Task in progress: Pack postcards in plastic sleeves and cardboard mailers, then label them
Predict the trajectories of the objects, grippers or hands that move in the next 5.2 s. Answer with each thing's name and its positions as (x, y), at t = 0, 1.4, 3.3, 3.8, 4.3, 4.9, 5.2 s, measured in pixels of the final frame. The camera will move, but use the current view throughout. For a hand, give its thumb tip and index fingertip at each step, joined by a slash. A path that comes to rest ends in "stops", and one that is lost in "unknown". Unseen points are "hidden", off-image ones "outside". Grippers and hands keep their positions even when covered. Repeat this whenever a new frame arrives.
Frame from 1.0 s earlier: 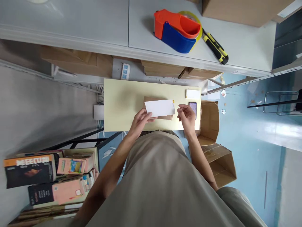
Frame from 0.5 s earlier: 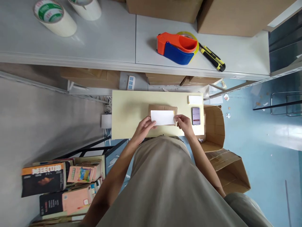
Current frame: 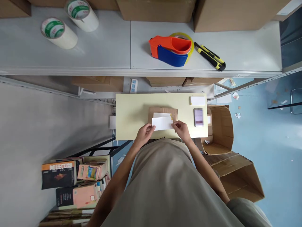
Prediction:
white shipping label: (162, 123) (162, 118) (161, 119) (164, 117) (171, 127) (242, 121) hidden
small taped cardboard mailer box: (163, 115) (163, 115) (163, 115) (163, 115) (170, 131) (237, 126) (232, 135)
left hand: (156, 127)/(154, 129) (155, 119)/(155, 122) (152, 123)/(152, 127) (151, 130)/(152, 121) (161, 126)/(157, 132) (238, 129)/(233, 124) (231, 130)/(232, 129)
right hand: (171, 124)/(173, 127) (169, 123)/(170, 124) (163, 120)/(166, 122) (171, 130)/(173, 126) (182, 131)/(183, 139) (245, 139)/(239, 138) (234, 144)/(229, 146)

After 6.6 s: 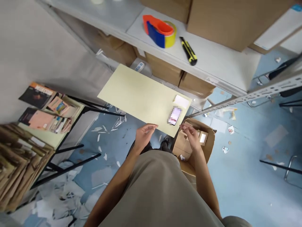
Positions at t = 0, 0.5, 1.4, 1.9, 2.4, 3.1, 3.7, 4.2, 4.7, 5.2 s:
pink illustrated postcard booklet: (42, 120) (42, 120) (42, 120) (42, 120) (42, 120) (43, 125) (23, 105) (59, 74) (103, 71) (109, 68)
left hand: (154, 127)/(157, 128) (72, 127)/(82, 127) outside outside outside (19, 135)/(28, 133) outside outside (62, 52)/(73, 62) (76, 54)/(86, 62)
right hand: (184, 127)/(181, 125) (101, 122)/(108, 120) outside/(3, 103) outside outside (42, 123)/(45, 120) outside/(22, 106) (36, 72)/(59, 77) (99, 59)/(106, 67) (103, 61)/(110, 64)

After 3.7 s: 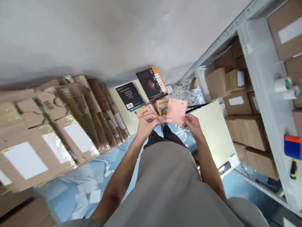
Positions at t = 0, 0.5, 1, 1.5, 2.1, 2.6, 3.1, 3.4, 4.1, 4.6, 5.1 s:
pink illustrated postcard booklet: (176, 112) (229, 123) (251, 141) (257, 144) (260, 147) (258, 147) (258, 148) (258, 149) (258, 150) (256, 149) (249, 146)
left hand: (164, 117)/(163, 120) (230, 126)/(224, 126) (266, 137)/(255, 136) (267, 141)/(258, 139) (259, 141)/(252, 141) (260, 144)/(252, 142) (257, 143)/(250, 142) (259, 145)/(250, 144) (258, 144)/(248, 142) (260, 145)/(250, 142) (258, 147)/(245, 143)
right hand: (181, 116)/(182, 118) (239, 131)/(232, 130) (269, 147)/(260, 147) (270, 150)/(266, 149) (275, 155)/(270, 154) (275, 156)/(268, 154) (275, 157)/(269, 155) (275, 157)/(268, 155) (275, 158)/(268, 156) (272, 156)/(268, 155) (267, 153)/(263, 151)

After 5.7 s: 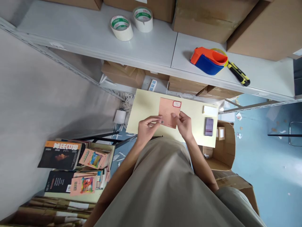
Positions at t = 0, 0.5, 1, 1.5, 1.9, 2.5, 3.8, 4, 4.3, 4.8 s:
pink illustrated postcard booklet: (169, 113) (167, 114) (166, 113) (168, 114) (167, 115) (164, 115) (165, 111) (169, 114) (169, 111) (142, 114)
left hand: (161, 120)/(162, 120) (162, 118)/(162, 118) (163, 118)/(164, 117) (154, 114)/(155, 118) (159, 119)/(157, 116) (156, 120)/(152, 116) (161, 121)/(166, 118) (165, 125)/(172, 123) (165, 118)/(166, 112) (145, 112)/(152, 114)
right hand: (172, 114)/(170, 115) (173, 113)/(172, 110) (173, 115)/(169, 114) (176, 116)/(172, 114) (174, 118)/(171, 114) (172, 119)/(173, 108) (163, 117)/(163, 113) (163, 117)/(161, 114) (166, 116)/(168, 114) (144, 124)/(140, 122)

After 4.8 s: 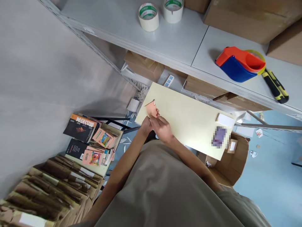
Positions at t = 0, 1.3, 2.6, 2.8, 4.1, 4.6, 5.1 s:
pink illustrated postcard booklet: (151, 109) (159, 97) stops
translucent plastic sleeve: hidden (150, 105) (150, 105) (150, 105) (136, 102) (126, 99) (112, 95)
left hand: (155, 108)/(161, 110) (127, 98)/(132, 100) (136, 103)/(138, 105) (141, 107)/(142, 108) (131, 103)/(133, 104) (113, 101)/(117, 102) unknown
right hand: (151, 120)/(148, 117) (128, 98)/(131, 98) unknown

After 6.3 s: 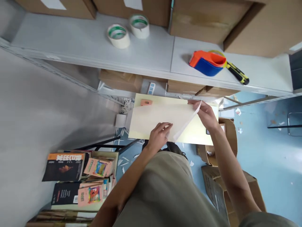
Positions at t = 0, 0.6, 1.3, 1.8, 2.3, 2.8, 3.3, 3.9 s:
left hand: (165, 130)/(173, 126) (182, 131)/(184, 125) (196, 134)/(195, 119) (197, 134)/(195, 119) (192, 134)/(190, 119) (173, 131)/(171, 118) (140, 117)/(141, 114) (145, 106)/(142, 105)
right hand: (192, 107)/(191, 106) (191, 127)/(188, 125) (195, 124)/(193, 120) (195, 127)/(193, 121) (189, 128)/(187, 124) (170, 125)/(168, 124) (148, 114)/(147, 118) (149, 116)/(150, 121)

